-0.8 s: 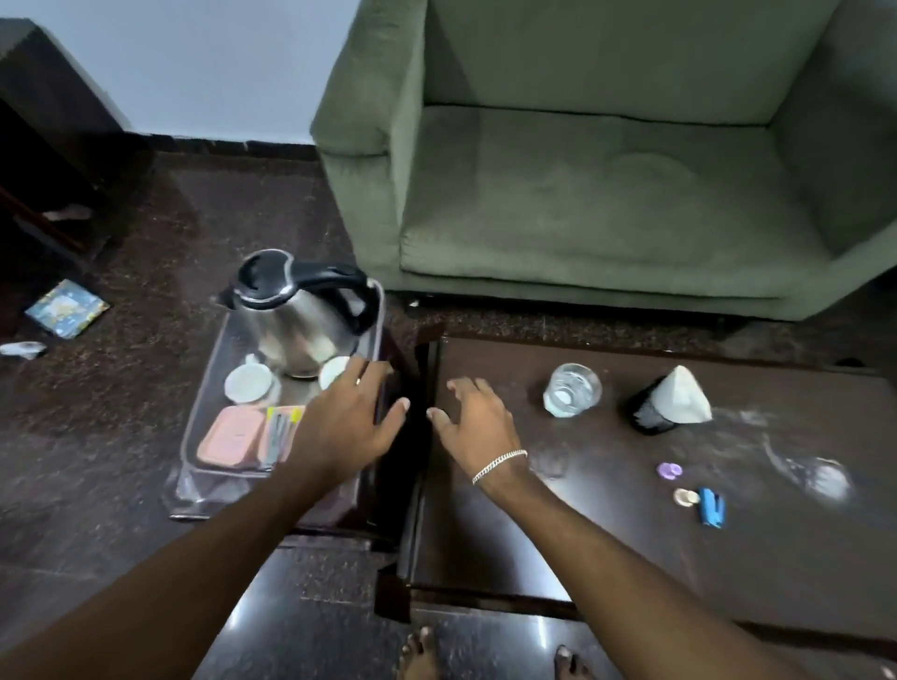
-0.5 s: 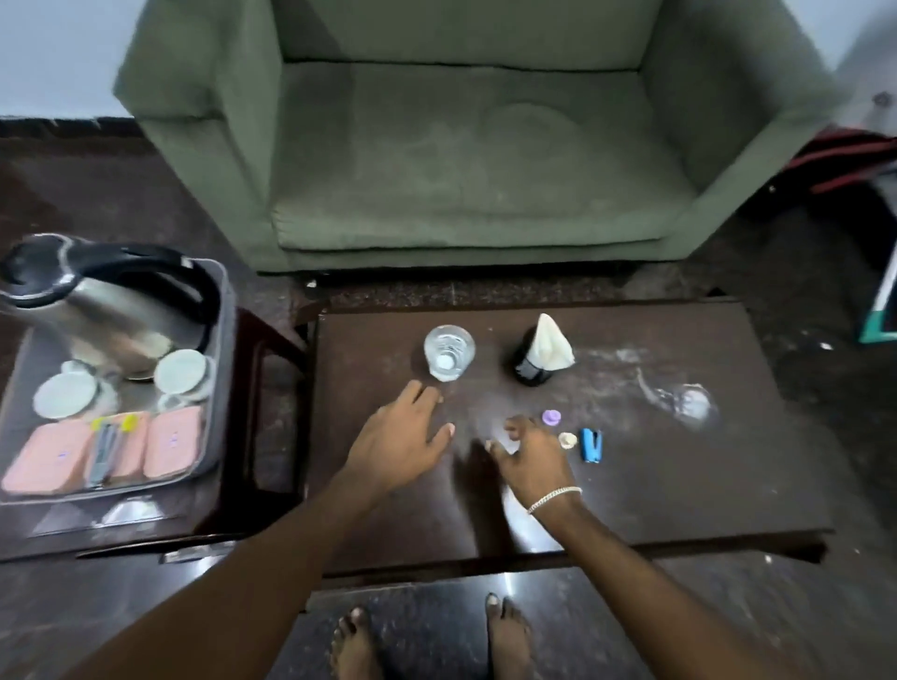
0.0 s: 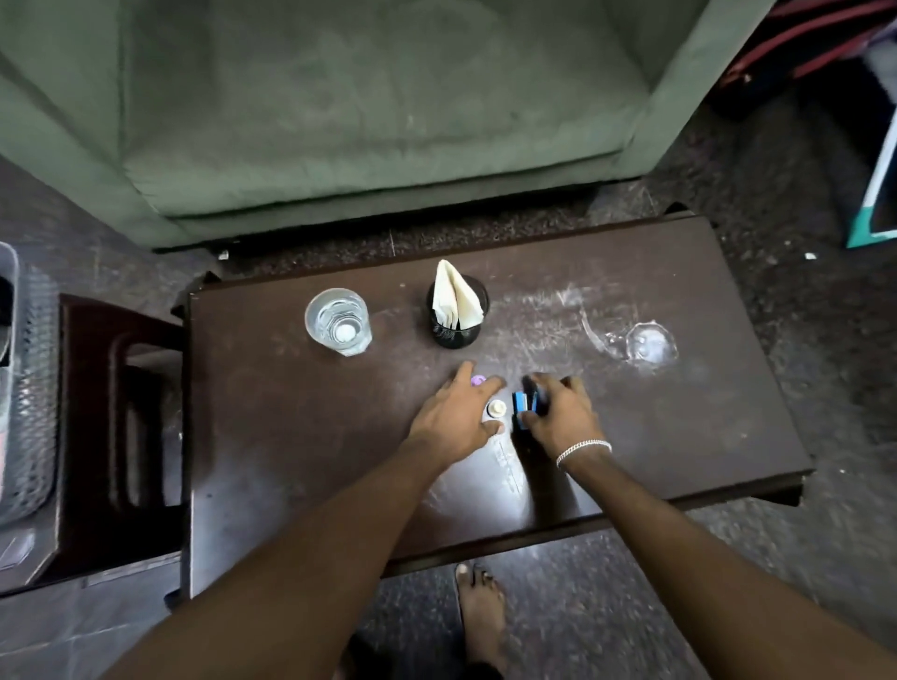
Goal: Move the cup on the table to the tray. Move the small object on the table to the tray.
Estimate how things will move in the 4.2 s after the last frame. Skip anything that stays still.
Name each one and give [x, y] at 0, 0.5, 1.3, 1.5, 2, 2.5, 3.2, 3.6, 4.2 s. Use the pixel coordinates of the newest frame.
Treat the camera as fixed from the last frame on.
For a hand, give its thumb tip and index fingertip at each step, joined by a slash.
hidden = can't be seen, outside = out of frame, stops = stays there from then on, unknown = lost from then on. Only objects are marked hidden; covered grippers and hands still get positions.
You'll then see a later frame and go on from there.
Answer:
small purple cup: [478, 380] [404, 381] [224, 383] outside outside hidden hidden hidden hidden
small cream cup: [496, 408] [498, 406] [253, 405] outside outside outside stops
small blue stapler: [527, 405] [527, 405] [527, 405] [527, 405] [527, 405] [527, 405] [527, 405] [529, 400] [467, 399]
left hand: [500, 425]/[500, 384] [478, 404]/[488, 390] [164, 394]/[178, 368] outside outside outside [452, 429]/[438, 397] [493, 429]/[479, 394] [429, 425]/[419, 383]
right hand: [520, 420]/[528, 381] [501, 425]/[505, 396] [235, 420]/[234, 406] outside outside outside [524, 442]/[532, 418] [515, 412]/[532, 389] [457, 412]/[467, 387]

